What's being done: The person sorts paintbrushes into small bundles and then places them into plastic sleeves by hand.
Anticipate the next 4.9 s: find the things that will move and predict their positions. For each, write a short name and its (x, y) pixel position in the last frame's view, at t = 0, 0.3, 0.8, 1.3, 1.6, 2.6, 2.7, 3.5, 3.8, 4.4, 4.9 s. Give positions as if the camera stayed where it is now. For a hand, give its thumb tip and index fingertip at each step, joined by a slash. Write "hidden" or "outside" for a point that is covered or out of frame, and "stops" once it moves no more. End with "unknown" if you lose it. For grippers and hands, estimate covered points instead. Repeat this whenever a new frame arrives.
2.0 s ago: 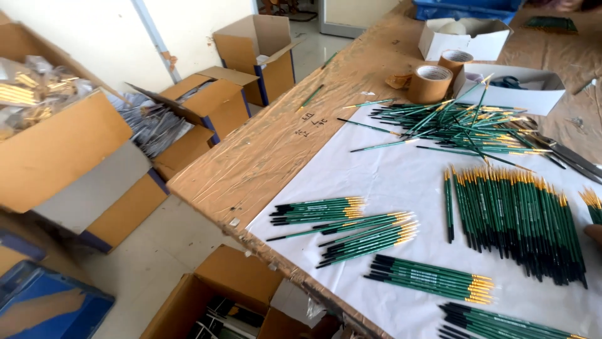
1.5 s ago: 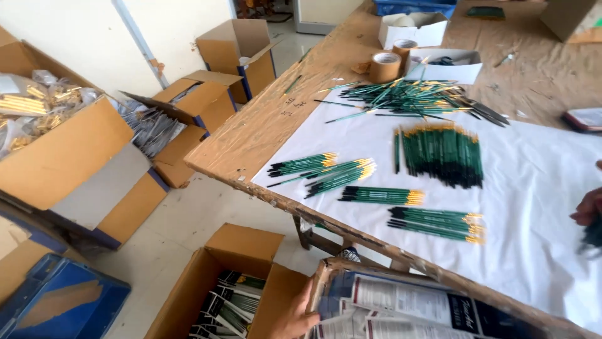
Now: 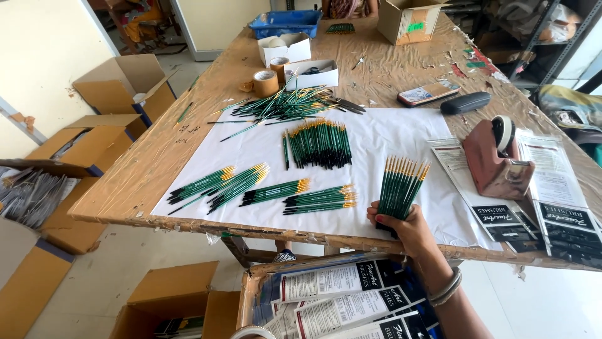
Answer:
bunch of green paintbrushes: (399, 195) (399, 195) (399, 195) (394, 193) (393, 196) (397, 200) (397, 199) (402, 199) (397, 200) (391, 200) (342, 191)
right hand: (378, 216)/(374, 205) (378, 217)/(374, 205) (380, 217)/(376, 209) (381, 220)/(383, 201) (379, 225)/(378, 213) (378, 222)/(373, 211) (379, 221)/(372, 209) (379, 220)/(371, 209) (380, 220)/(373, 212) (379, 222)/(370, 212) (396, 208)/(387, 198)

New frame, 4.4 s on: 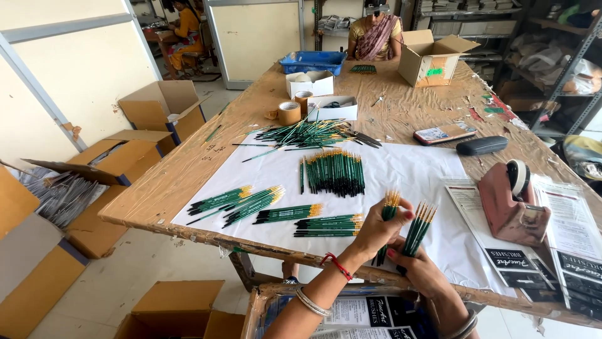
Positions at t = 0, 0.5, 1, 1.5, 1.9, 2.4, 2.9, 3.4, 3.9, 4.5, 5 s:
bunch of green paintbrushes: (403, 231) (355, 216) (404, 245) (399, 246) (386, 256) (400, 250) (389, 244) stops
bunch of green paintbrushes: hidden hidden hidden hidden (364, 174) (395, 158) (420, 240) (404, 233) (405, 233) (409, 230) (410, 231)
left hand: (409, 216)/(411, 211) (377, 209)/(372, 224) (418, 261)/(389, 245) (409, 255)/(391, 244) (408, 252)/(393, 245) (405, 253)/(390, 242) (390, 222)/(402, 229) (414, 255)/(414, 246) (413, 255)/(416, 247) (396, 216)/(393, 211) (403, 215)/(399, 216)
right hand: (390, 252)/(381, 242) (407, 239)/(399, 228) (457, 219)/(443, 217) (368, 174)/(377, 181) (358, 172)/(369, 170) (388, 163)/(396, 165) (402, 252)/(394, 249) (392, 258)/(388, 251) (393, 258)/(390, 249) (390, 253)/(385, 246) (392, 254)/(384, 244)

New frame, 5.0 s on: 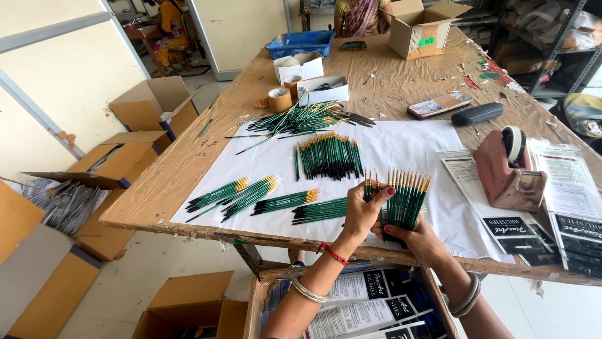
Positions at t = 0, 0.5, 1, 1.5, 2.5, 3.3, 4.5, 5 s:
bunch of green paintbrushes: (403, 205) (406, 205) (403, 204) (395, 203) (379, 205) (451, 200) (427, 183) (427, 183)
left hand: (393, 190)/(390, 192) (372, 176)/(378, 179) (381, 179)/(386, 180) (386, 180)/(388, 180) (400, 203)/(391, 223) (449, 217)/(441, 191) unknown
right hand: (386, 229)/(379, 220) (388, 227)/(377, 213) (387, 228)/(379, 215) (384, 229)/(378, 218) (479, 194)/(467, 208) (511, 205)/(495, 222) (359, 139)/(368, 145) (351, 143)/(362, 146)

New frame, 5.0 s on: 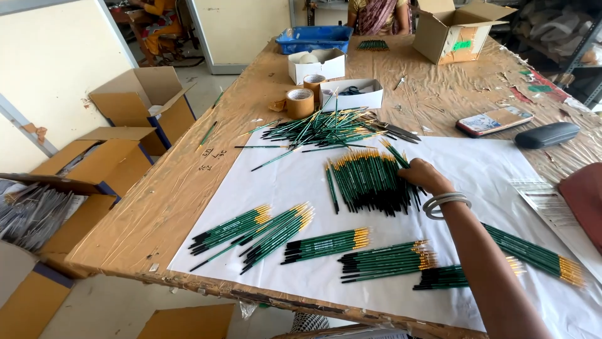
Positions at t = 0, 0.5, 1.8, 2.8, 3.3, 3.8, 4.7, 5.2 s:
bunch of green paintbrushes: (406, 174) (550, 241) (483, 259) (493, 262) (499, 273) (496, 276) (498, 275) (550, 266)
right hand: (400, 171)/(411, 175) (493, 255)/(478, 252) (457, 288)/(454, 273) (461, 294)/(450, 286) (464, 296)/(448, 284) (464, 299)/(448, 284) (463, 301)/(452, 285) (516, 276)/(506, 271)

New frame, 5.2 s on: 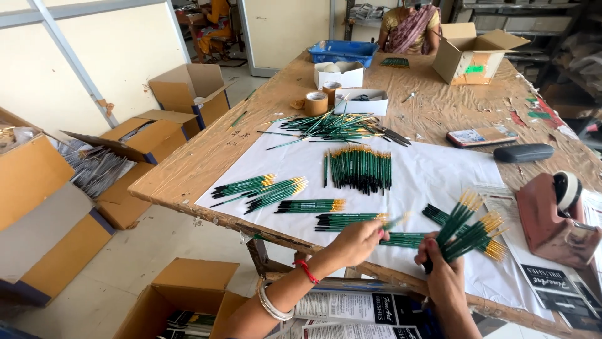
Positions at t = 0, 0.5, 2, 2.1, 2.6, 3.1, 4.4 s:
bunch of green paintbrushes: (456, 235) (436, 223) (411, 232) (412, 233) (413, 233) (414, 238) (442, 224)
left hand: (378, 230)/(380, 235) (377, 134)/(379, 123) (423, 255)/(431, 245) (422, 252)/(431, 237) (410, 223)/(414, 214) (369, 205)/(375, 204) (355, 239)/(354, 241)
right hand: (432, 240)/(427, 237) (437, 238)/(418, 242) (396, 257)/(393, 253) (396, 257)/(391, 255) (396, 256)/(390, 251) (396, 260)/(389, 253) (433, 241)/(425, 251)

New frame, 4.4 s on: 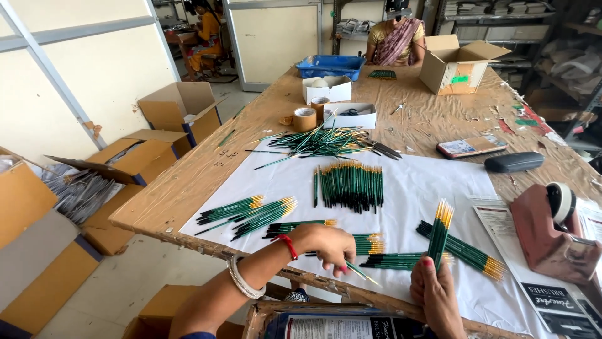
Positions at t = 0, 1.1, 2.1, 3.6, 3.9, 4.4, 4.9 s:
bunch of green paintbrushes: (437, 240) (414, 251) (415, 254) (338, 251) (328, 251) (330, 254) (343, 257)
single green paintbrush: hidden hidden hidden (411, 196) (396, 175) (386, 187) (370, 254)
left hand: (348, 258)/(347, 259) (426, 276)/(431, 270) (388, 226)/(397, 226) (359, 242)/(357, 261) (345, 238)/(344, 259) (348, 242)/(346, 261) (373, 260)/(366, 244)
right hand: (429, 258)/(421, 268) (396, 280)/(400, 260) (401, 278)/(389, 266) (415, 219)/(405, 217) (390, 183)/(400, 187) (385, 188)/(394, 188) (381, 283)/(373, 267)

